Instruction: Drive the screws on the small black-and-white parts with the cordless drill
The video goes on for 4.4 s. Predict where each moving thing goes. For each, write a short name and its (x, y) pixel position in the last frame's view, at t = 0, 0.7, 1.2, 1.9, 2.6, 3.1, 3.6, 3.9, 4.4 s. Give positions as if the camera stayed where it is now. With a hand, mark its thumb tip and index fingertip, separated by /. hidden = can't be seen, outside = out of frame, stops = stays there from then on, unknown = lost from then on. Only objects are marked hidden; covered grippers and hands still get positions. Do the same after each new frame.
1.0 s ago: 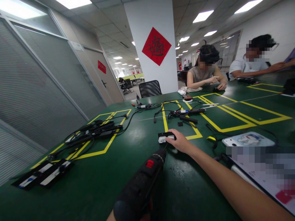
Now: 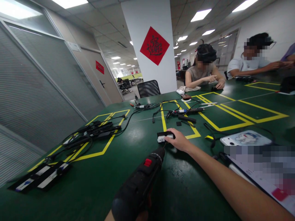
left hand: (147, 178)/(149, 166) (144, 179)/(149, 167) (148, 179)/(152, 164) (149, 180)/(153, 164) (148, 178)/(155, 160) (146, 178)/(153, 158) (148, 180)/(154, 161) (146, 178)/(154, 159) (149, 181)/(155, 165)

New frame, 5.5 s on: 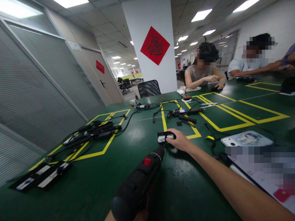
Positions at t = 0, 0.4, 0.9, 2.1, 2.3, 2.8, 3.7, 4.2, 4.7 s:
left hand: (145, 182)/(152, 159) (148, 181)/(153, 161) (144, 181)/(152, 161) (143, 179)/(153, 158) (143, 184)/(151, 160) (145, 182)/(153, 160) (142, 181)/(152, 160) (142, 184)/(152, 172) (147, 173)/(154, 158)

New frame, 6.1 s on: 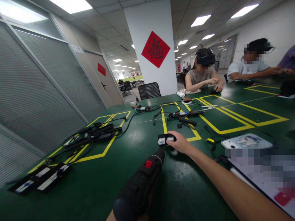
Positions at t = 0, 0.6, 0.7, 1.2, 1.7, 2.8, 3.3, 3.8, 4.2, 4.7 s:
left hand: (147, 177)/(152, 163) (145, 179)/(151, 163) (145, 178)/(151, 164) (149, 179)/(156, 162) (151, 179)/(156, 165) (145, 176)/(155, 171) (148, 181)/(156, 162) (147, 181)/(153, 164) (149, 182)/(158, 162) (147, 183)/(155, 168)

